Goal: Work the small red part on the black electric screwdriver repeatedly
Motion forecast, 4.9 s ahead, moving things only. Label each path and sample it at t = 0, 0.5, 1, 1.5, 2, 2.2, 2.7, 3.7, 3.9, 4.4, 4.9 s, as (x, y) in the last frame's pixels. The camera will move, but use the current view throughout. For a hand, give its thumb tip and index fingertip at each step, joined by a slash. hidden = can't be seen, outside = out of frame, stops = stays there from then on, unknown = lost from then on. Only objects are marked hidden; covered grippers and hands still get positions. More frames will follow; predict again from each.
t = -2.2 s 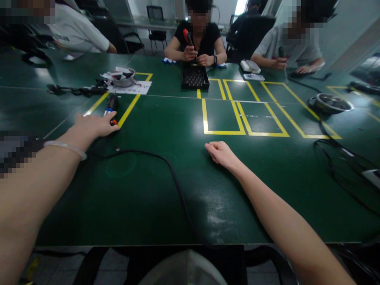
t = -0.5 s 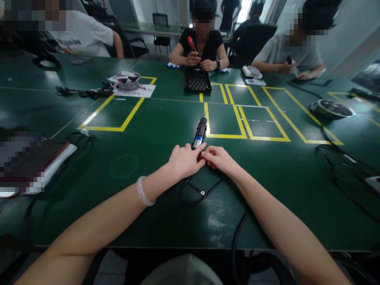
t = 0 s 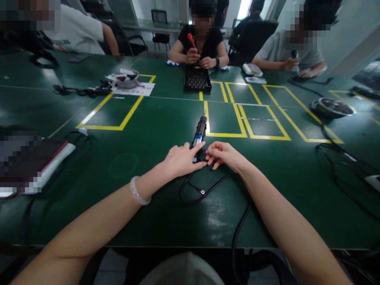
black corded electric screwdriver: (198, 137) (199, 137) (198, 137) (198, 137) (196, 137) (188, 135) (138, 120) (132, 118) (148, 122) (194, 136) (198, 137)
left hand: (205, 163)/(204, 142) (207, 162)/(204, 142) (206, 162)/(203, 142) (204, 159)/(202, 139) (200, 157)/(200, 139) (190, 154)/(190, 136) (144, 132)/(140, 118) (140, 126)/(136, 117) (156, 133)/(152, 123) (201, 153)/(198, 140) (206, 160)/(203, 140)
right hand: (206, 151)/(208, 152) (204, 154)/(205, 150) (204, 155)/(202, 149) (201, 155)/(200, 146) (208, 146)/(206, 147) (209, 146)/(208, 149) (208, 148)/(207, 151) (208, 148)/(206, 152) (207, 145)/(210, 151) (198, 153)/(202, 158) (205, 154)/(207, 157)

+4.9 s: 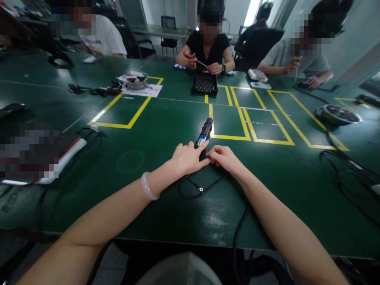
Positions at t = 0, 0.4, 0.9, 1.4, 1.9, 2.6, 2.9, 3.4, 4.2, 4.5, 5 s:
black corded electric screwdriver: (203, 138) (203, 138) (203, 138) (203, 138) (203, 138) (163, 123) (138, 113) (129, 110) (175, 130) (194, 136) (199, 138)
left hand: (210, 160)/(208, 141) (208, 162)/(206, 139) (210, 161)/(206, 140) (208, 158)/(207, 140) (205, 157)/(206, 139) (168, 137)/(164, 122) (144, 125)/(138, 113) (136, 119)/(130, 110) (180, 145)/(177, 131) (199, 154)/(198, 139) (204, 158)/(203, 141)
right hand: (209, 154)/(211, 157) (208, 155)/(211, 158) (204, 154)/(210, 158) (203, 154)/(209, 160) (203, 154)/(208, 159) (214, 146)/(216, 154) (213, 148)/(215, 155) (212, 149)/(215, 156) (204, 152)/(205, 154) (199, 154)/(204, 161) (199, 156)/(204, 161)

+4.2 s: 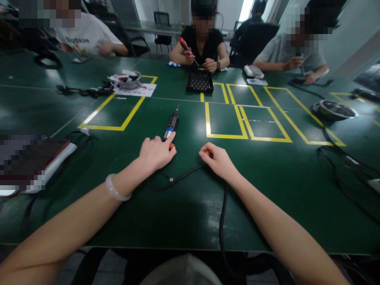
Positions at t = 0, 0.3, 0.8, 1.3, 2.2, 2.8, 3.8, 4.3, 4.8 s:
black corded electric screwdriver: (170, 131) (190, 137) (195, 138) (196, 138) (196, 138) (197, 139) (153, 126) (127, 113) (129, 116)
left hand: (176, 146)/(172, 132) (195, 155)/(194, 139) (201, 159)/(199, 141) (201, 165)/(197, 139) (202, 163)/(198, 140) (200, 160)/(200, 140) (154, 142)/(153, 125) (132, 125)/(125, 113) (133, 127)/(129, 116)
right hand: (200, 153)/(202, 155) (196, 155)/(201, 162) (196, 157)/(201, 162) (199, 156)/(204, 158) (197, 156)/(202, 159) (197, 156)/(199, 151) (206, 149)/(206, 148) (206, 150)/(204, 150) (205, 151)/(203, 152)

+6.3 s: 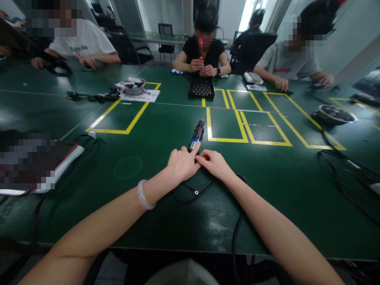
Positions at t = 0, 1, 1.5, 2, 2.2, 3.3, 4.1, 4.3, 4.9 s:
black corded electric screwdriver: (195, 140) (198, 142) (197, 141) (198, 142) (198, 142) (173, 136) (127, 118) (127, 118) (132, 120)
left hand: (201, 159)/(199, 142) (204, 163)/(200, 141) (204, 164)/(199, 141) (205, 162)/(199, 141) (204, 162)/(199, 141) (177, 154)/(174, 135) (135, 130)/(125, 117) (135, 131)/(127, 118) (137, 130)/(130, 119)
right hand: (197, 157)/(202, 163) (203, 159)/(207, 162) (204, 161)/(206, 163) (201, 160)/(205, 162) (200, 160)/(205, 162) (209, 152)/(210, 157) (208, 154)/(209, 159) stops

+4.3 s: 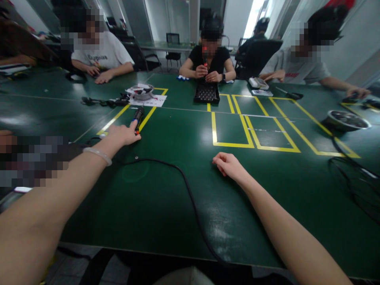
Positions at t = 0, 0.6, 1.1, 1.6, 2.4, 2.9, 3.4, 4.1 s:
black corded electric screwdriver: (136, 122) (140, 124) (176, 137) (207, 145) stops
left hand: (143, 134)/(136, 122) (145, 134)/(139, 123) (179, 150)/(175, 134) (210, 164)/(207, 145) (211, 170)/(207, 147) (210, 170)/(206, 147) (211, 170)/(207, 147) (208, 166)/(207, 146)
right hand: (213, 159)/(215, 164) (212, 159)/(214, 164) (208, 159)/(208, 161) (205, 160)/(210, 167) (214, 160)/(216, 163) (210, 163)/(212, 166) (208, 165)/(214, 169) (207, 164)/(212, 170)

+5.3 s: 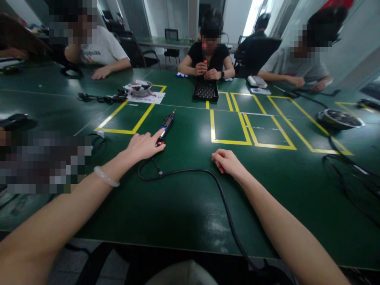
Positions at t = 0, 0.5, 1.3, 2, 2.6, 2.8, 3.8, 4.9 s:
black corded electric screwdriver: (164, 129) (139, 117) (157, 124) (207, 140) (208, 141) (208, 141) (208, 141) (199, 139)
left hand: (166, 145)/(162, 128) (146, 128)/(138, 116) (162, 136)/(156, 124) (210, 159)/(206, 140) (212, 166)/(208, 141) (211, 166)/(208, 140) (214, 164)/(208, 141) (198, 158)/(199, 139)

